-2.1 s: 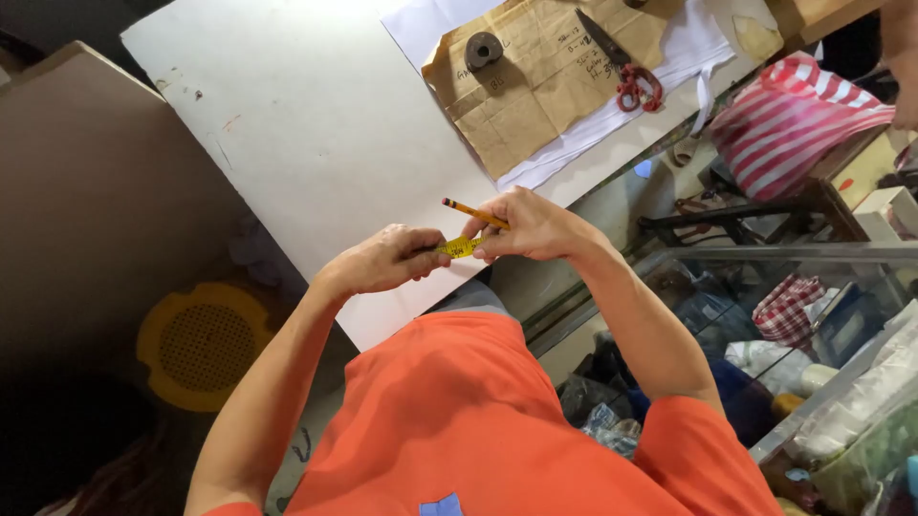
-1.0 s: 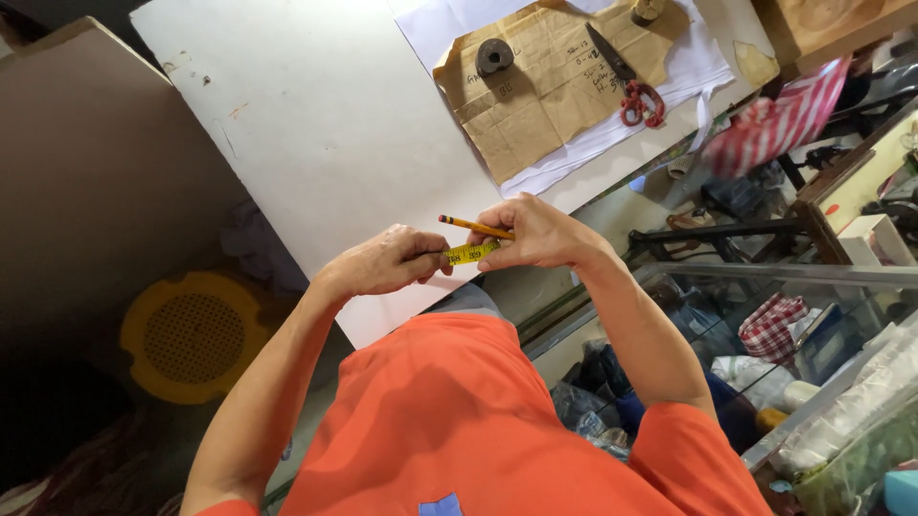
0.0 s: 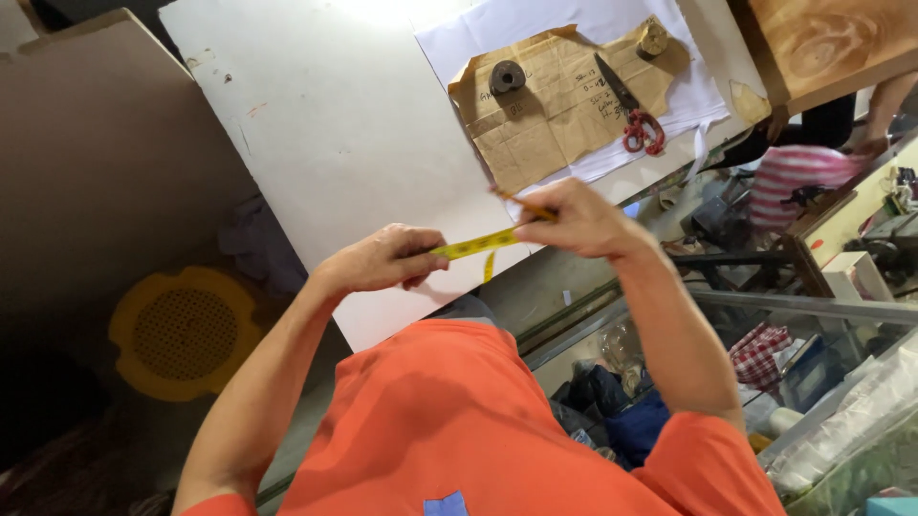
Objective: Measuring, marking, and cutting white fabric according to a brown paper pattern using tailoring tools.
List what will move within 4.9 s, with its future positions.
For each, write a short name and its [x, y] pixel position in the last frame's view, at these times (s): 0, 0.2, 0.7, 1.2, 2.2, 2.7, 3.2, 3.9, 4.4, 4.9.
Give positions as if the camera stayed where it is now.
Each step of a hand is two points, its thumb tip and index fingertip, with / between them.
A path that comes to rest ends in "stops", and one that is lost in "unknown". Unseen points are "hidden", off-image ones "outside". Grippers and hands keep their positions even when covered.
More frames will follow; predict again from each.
yellow measuring tape: [478, 245] [493, 233] [488, 225] [486, 216] [472, 235] [427, 233] [416, 236] [393, 195] [390, 211] [397, 220]
yellow pencil: [522, 204] [591, 180] [679, 187] [684, 213] [602, 257] [439, 179] [432, 176] [436, 184] [438, 201] [443, 219]
left hand: [442, 263]/[430, 278] [410, 256]/[399, 270] [326, 234]/[331, 242] [296, 192]/[297, 191] [318, 166]/[335, 183] [401, 179]/[407, 184] [412, 234]/[418, 231] [356, 157]/[371, 153] [364, 216]/[383, 220] [421, 224]/[425, 228]
right hand: [515, 234]/[525, 239] [573, 214]/[584, 221] [655, 215]/[658, 221] [661, 239]/[662, 241] [587, 277]/[590, 276] [398, 214]/[414, 212] [382, 193]/[409, 211] [399, 227]/[421, 229] [410, 249]/[423, 243] [423, 268]/[436, 263]

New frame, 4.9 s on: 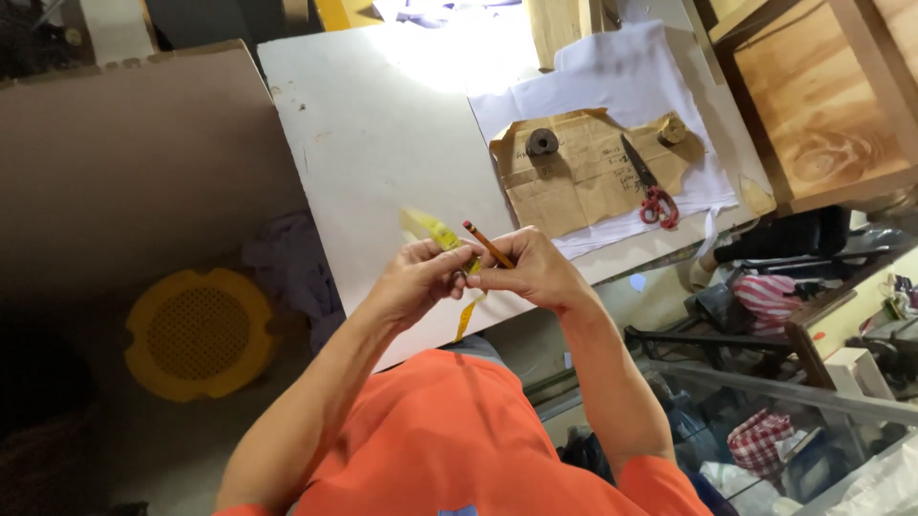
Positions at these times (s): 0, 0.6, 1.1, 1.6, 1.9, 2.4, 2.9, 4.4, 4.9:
yellow measuring tape: [448, 241] [473, 250] [466, 251] [460, 251] [458, 242] [446, 246] [443, 252] [453, 243] [462, 247]
yellow pencil: [489, 245] [508, 251] [521, 252] [518, 250] [525, 243] [534, 276] [528, 285] [499, 228] [511, 230]
left hand: [469, 247]/[470, 253] [473, 230]/[474, 230] [457, 235]/[461, 232] [451, 236]/[453, 233] [438, 217]/[439, 217] [387, 191]/[385, 182] [371, 188]/[379, 186] [439, 242]/[439, 234] [437, 232]/[449, 235]
right hand: [465, 285]/[477, 283] [494, 280]/[502, 283] [484, 277]/[491, 261] [481, 273]/[484, 261] [492, 264]/[497, 263] [505, 288]/[510, 291] [500, 295]/[506, 294] [462, 255]/[471, 246] [471, 249]/[468, 241]

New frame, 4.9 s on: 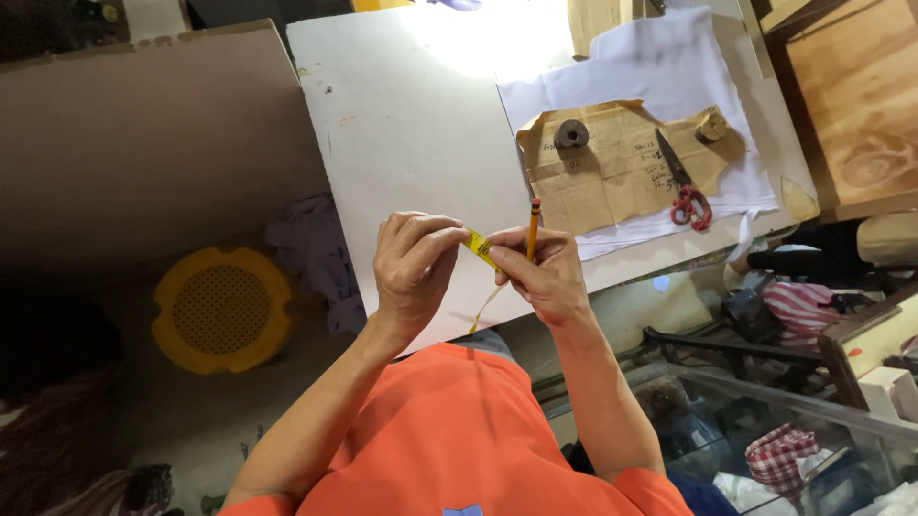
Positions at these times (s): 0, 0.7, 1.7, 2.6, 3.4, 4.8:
yellow measuring tape: [480, 248] [496, 254] [562, 217] [550, 187] stops
yellow pencil: [532, 232] [541, 238] [594, 261] [569, 243] [557, 246] [556, 247]
left hand: [455, 231]/[468, 236] [456, 243]/[488, 252] [549, 171]/[552, 169] [539, 143]/[535, 143] [538, 136]/[537, 137] [530, 137]/[531, 141]
right hand: [489, 249]/[487, 240] [501, 251]/[503, 247] [580, 263]/[578, 264] [572, 246]/[569, 231] [570, 254]/[561, 227] [568, 255]/[560, 226]

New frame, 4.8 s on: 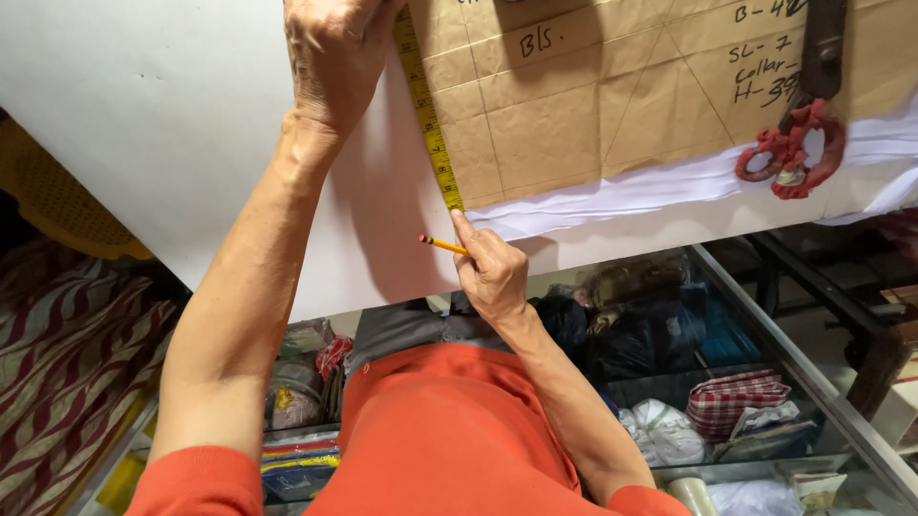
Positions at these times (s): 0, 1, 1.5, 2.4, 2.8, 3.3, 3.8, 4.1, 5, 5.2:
yellow measuring tape: [429, 122] [429, 135] [423, 137] [413, 166] [390, 160] [381, 160] [381, 157] [383, 154] [383, 151] [376, 149]
yellow pencil: [448, 247] [450, 243] [452, 240] outside outside outside outside outside outside outside
left hand: outside outside/[362, 21] outside [365, 26]/[370, 4] [349, 22]/outside [331, 10]/outside [331, 4]/outside [338, 4]/outside [345, 1]/outside [352, 7]/outside
right hand: [476, 248]/[457, 212] [469, 248]/[459, 216] [468, 247]/[452, 212] outside outside outside outside outside outside outside

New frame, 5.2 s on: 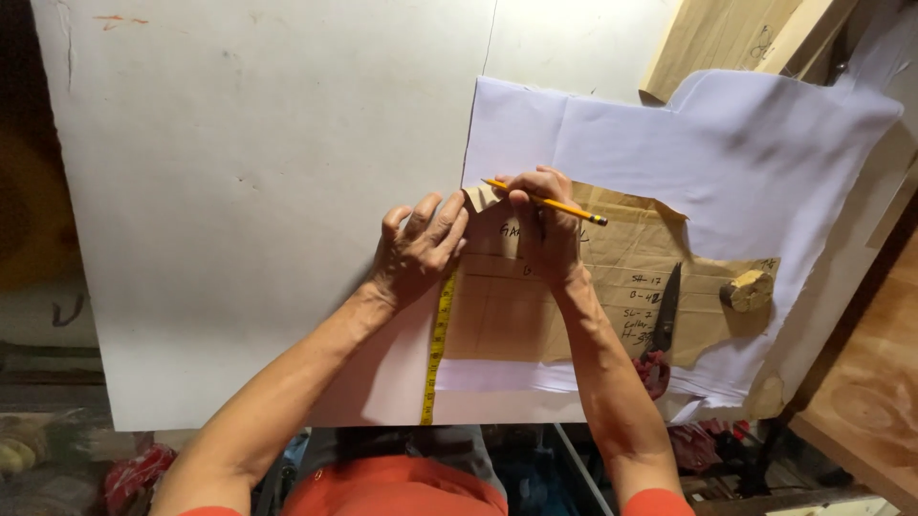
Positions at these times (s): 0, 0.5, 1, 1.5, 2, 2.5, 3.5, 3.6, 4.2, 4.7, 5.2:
yellow measuring tape: [442, 315] [427, 292] [432, 289] [434, 289] [434, 288] [434, 286] [434, 288] [433, 289] [434, 288] [434, 290] [447, 359]
yellow pencil: [545, 202] [545, 213] [544, 208] [542, 200] [540, 193] [537, 188] [550, 169] [548, 168] [544, 164] [641, 188] [489, 329]
left hand: [465, 232]/[465, 213] [452, 202]/[445, 163] [461, 204]/[455, 166] [447, 187]/[458, 169] [451, 184]/[458, 166] [454, 186]/[459, 166] [452, 186]/[466, 162] [456, 189]/[468, 162] [454, 191]/[471, 159] [449, 178]/[453, 164] [464, 302]/[461, 312]
right hand: [512, 194]/[509, 190] [515, 207]/[510, 199] [513, 200]/[509, 195] [511, 191]/[507, 187] [511, 180]/[512, 175] [506, 177]/[508, 171] [516, 155]/[512, 159] [513, 153]/[511, 158] [509, 149]/[507, 156] [604, 173]/[573, 175] [456, 349]/[469, 325]

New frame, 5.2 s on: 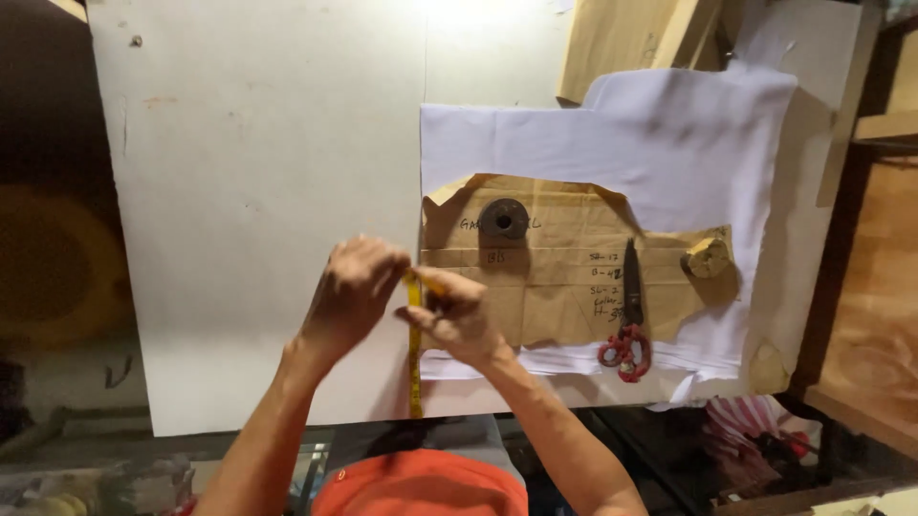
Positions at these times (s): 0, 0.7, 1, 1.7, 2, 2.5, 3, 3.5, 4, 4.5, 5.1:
yellow measuring tape: [415, 330] [472, 470] hidden hidden hidden hidden [553, 453] stops
yellow pencil: [432, 285] outside outside outside [835, 230] [834, 140] [886, 152] [826, 241] [791, 375] [755, 398] [702, 212]
metal L-square ruler: [849, 107] [849, 107] [849, 107] [849, 107] [849, 107] [890, 23] outside outside outside [727, 159] [519, 177]
left hand: [405, 262]/[404, 271] outside unknown
right hand: [406, 304]/[414, 283] outside unknown

